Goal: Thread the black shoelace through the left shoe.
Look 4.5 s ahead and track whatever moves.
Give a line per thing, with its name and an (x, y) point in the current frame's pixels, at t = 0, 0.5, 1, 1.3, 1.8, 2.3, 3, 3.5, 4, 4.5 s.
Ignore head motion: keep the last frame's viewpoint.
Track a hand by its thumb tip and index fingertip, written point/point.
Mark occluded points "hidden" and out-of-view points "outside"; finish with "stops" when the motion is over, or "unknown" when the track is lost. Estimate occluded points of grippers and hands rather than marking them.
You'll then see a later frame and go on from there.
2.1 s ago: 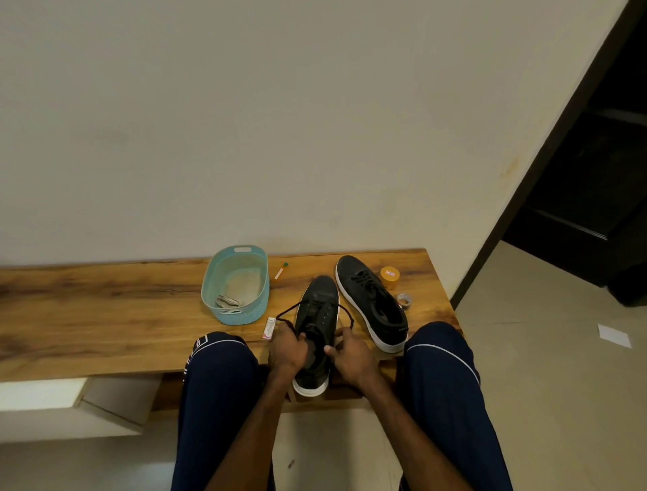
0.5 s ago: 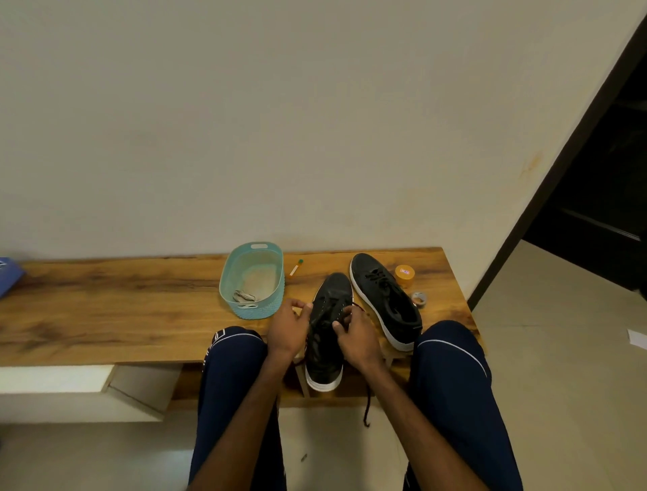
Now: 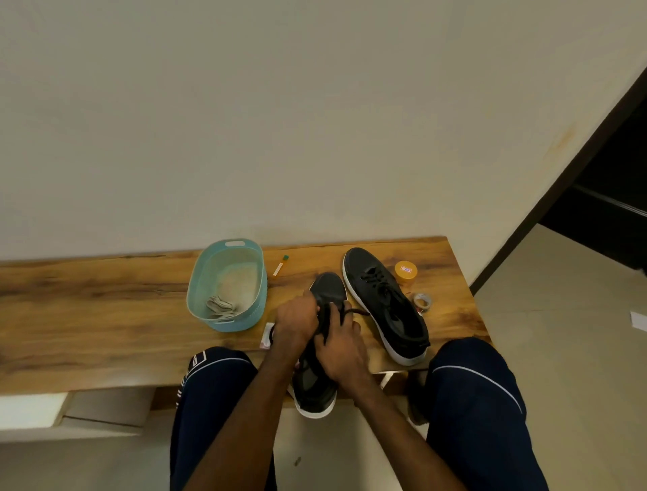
black sneaker with white sole: (318, 346) (317, 351) (313, 377) (313, 377) (313, 377) (313, 377) (312, 349) (303, 403) stops
black shoelace: (332, 311) (285, 313) (281, 351) (247, 317) (206, 343) (341, 333) (334, 320) (340, 312) (330, 233) (351, 183)
left hand: (311, 306)/(305, 302) (264, 310)/(256, 310) (244, 218)/(261, 205) (195, 124)/(228, 119) outside (286, 301)/(287, 331) (314, 321)/(297, 317) (263, 286)/(283, 296) outside unknown
right hand: (317, 332)/(334, 303) (325, 323)/(325, 303) (330, 237)/(308, 240) (313, 204)/(292, 190) (300, 85)/(292, 151) (359, 308)/(363, 303) (342, 309)/(348, 319) (372, 277)/(369, 267) outside outside

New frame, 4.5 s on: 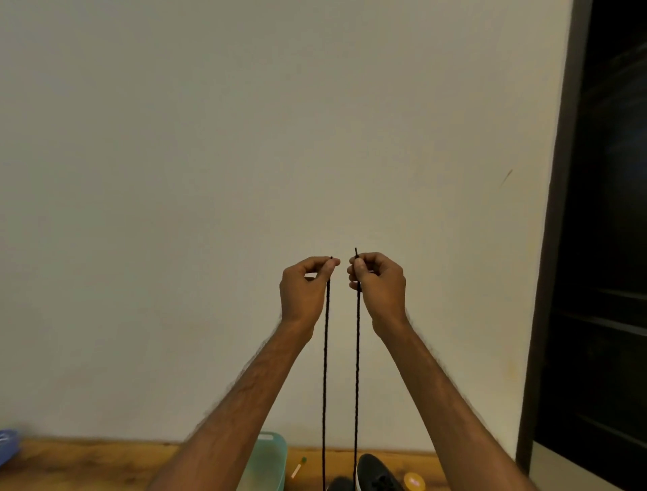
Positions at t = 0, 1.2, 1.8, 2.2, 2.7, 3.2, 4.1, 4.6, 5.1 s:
black sneaker with white sole: (341, 485) (341, 485) (324, 490) outside (306, 449) (318, 391) (327, 483) (334, 490) outside
black shoelace: (356, 379) (340, 383) (337, 367) (334, 360) (332, 351) (336, 318) (326, 441) (325, 453) (327, 474)
left hand: (332, 260)/(337, 258) (300, 251)/(299, 252) (294, 229)/(293, 229) (292, 223)/(293, 224) (291, 230)/(291, 231) (300, 215)/(300, 216) (289, 382)/(293, 386) outside outside
right hand: (360, 262)/(353, 261) (331, 248)/(327, 247) (330, 236)/(326, 234) (337, 229)/(333, 227) (335, 235)/(332, 234) (340, 221)/(336, 219) (392, 382)/(388, 383) (374, 483)/(370, 482) outside

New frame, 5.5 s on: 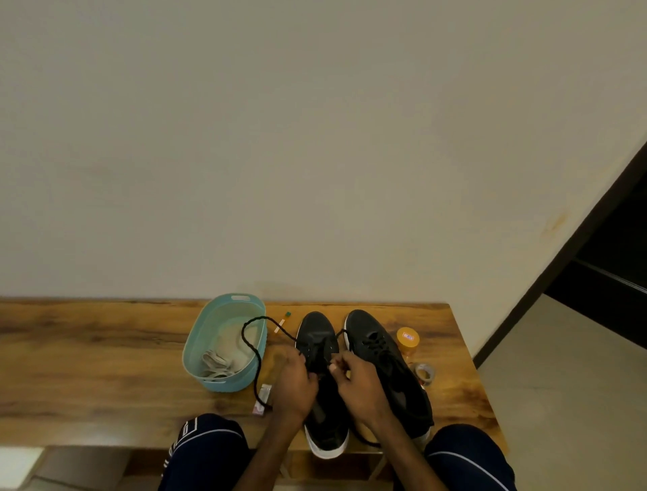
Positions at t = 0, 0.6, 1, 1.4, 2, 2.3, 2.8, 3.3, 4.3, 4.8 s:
black sneaker with white sole: (322, 384) (319, 402) (319, 407) (320, 407) (318, 409) (321, 408) (322, 411) (318, 415) (313, 420) (313, 420)
black shoelace: (288, 333) (277, 341) (276, 341) (279, 340) (276, 362) (282, 341) (264, 369) (269, 398) (252, 401) (237, 415)
left hand: (310, 373)/(303, 360) (293, 380)/(281, 374) (296, 373)/(285, 379) (301, 371)/(284, 373) (260, 349)/(258, 350) (312, 379)/(304, 375) (190, 350)/(202, 360) (235, 378)/(247, 389) (207, 350)/(227, 357) (151, 365)/(158, 366)
right hand: (331, 363)/(328, 366) (311, 365)/(310, 370) (308, 371)/(309, 373) (307, 373)/(312, 358) (312, 391)/(343, 356) (317, 397)/(348, 384) (321, 400)/(347, 382) (305, 400)/(301, 376) (252, 425)/(247, 390) (282, 431)/(271, 419)

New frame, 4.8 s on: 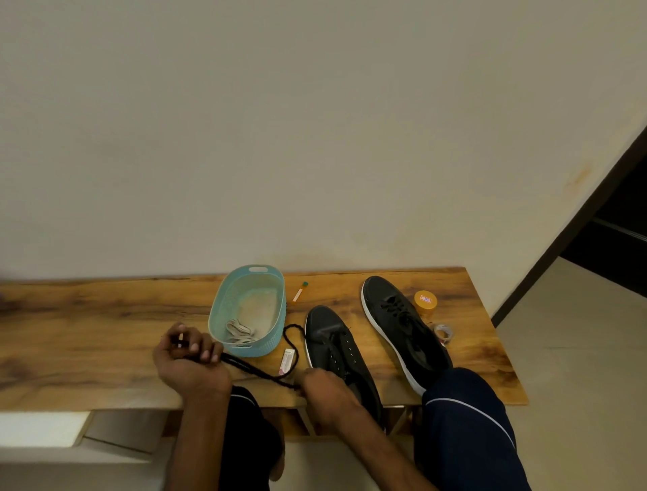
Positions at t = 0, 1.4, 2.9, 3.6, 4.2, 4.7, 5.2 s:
black shoelace: (267, 374) (291, 360) (296, 347) (279, 369) (294, 358) (294, 357) (356, 336)
left hand: (183, 329)/(190, 329) (286, 310)/(300, 319) (287, 310)/(306, 316) (325, 332)/(326, 332) (345, 334)/(345, 335) (346, 338)/(346, 337) (341, 349)/(297, 331)
right hand: (309, 388)/(298, 379) (305, 318)/(283, 337) (303, 356)/(297, 366) (348, 346)/(350, 347) (365, 342)/(353, 340) (359, 332)/(351, 344) (408, 295)/(405, 295)

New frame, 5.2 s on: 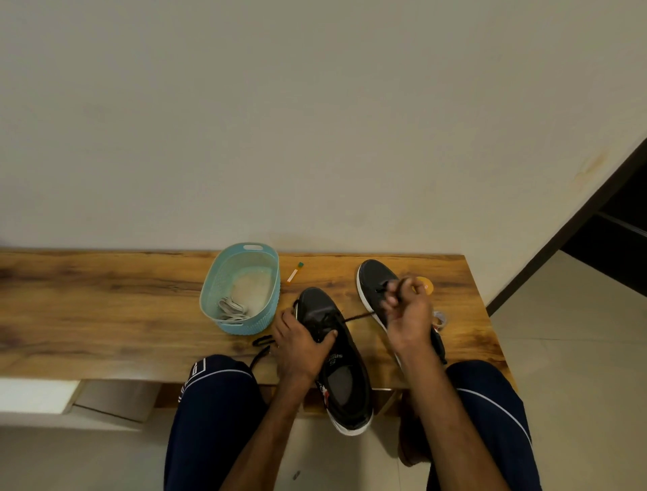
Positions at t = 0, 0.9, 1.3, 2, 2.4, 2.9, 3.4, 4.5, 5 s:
black sneaker with white sole: (335, 359) (328, 378) (327, 378) (327, 377) (331, 368) stops
black shoelace: (350, 319) (346, 342) (292, 332) (296, 331) (305, 332) (355, 342) (293, 326) (294, 327) (284, 347)
left hand: (334, 331)/(291, 311) (338, 355)/(302, 346) (322, 348)/(303, 346) (285, 343)/(291, 350) (294, 330)/(291, 335) (327, 341)/(306, 338) (318, 345)/(319, 353) (312, 342)/(314, 342) (239, 314)/(252, 314)
right hand: (405, 280)/(402, 280) (384, 308)/(382, 314) (357, 350)/(359, 351) (355, 353)/(357, 355) (363, 340)/(366, 332) (381, 317)/(382, 310) (340, 326)/(337, 323) (321, 340)/(324, 334) (321, 365)/(348, 331)

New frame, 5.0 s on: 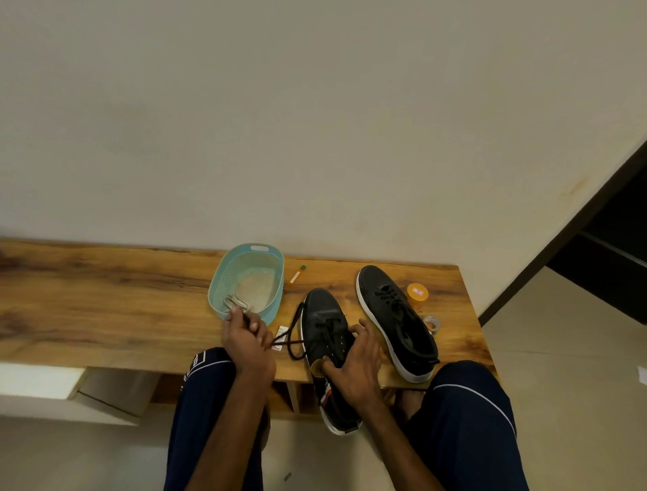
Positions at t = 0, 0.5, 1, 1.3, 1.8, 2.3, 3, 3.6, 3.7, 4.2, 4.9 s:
black shoelace: (289, 339) (298, 327) (292, 328) (295, 336) (293, 327) (309, 330) (295, 365) (294, 320) (299, 324) (321, 326) (323, 329)
left hand: (249, 306)/(260, 307) (283, 313)/(297, 317) (320, 351)/(309, 349) (296, 391)/(290, 389) (307, 344)/(297, 336) (315, 306)/(323, 318) (317, 299)/(328, 295) (273, 297)/(278, 297) (284, 306)/(285, 319) (320, 316)/(325, 330) (319, 321)/(324, 331)
right hand: (321, 360)/(348, 329) (322, 359)/(348, 330) (319, 358)/(350, 330) (321, 360)/(348, 331) (322, 361)/(349, 332) (313, 351)/(325, 324) (306, 330)/(306, 320) (375, 301)/(370, 286) (365, 306)/(362, 291) (338, 319)/(331, 314) (344, 322)/(333, 314)

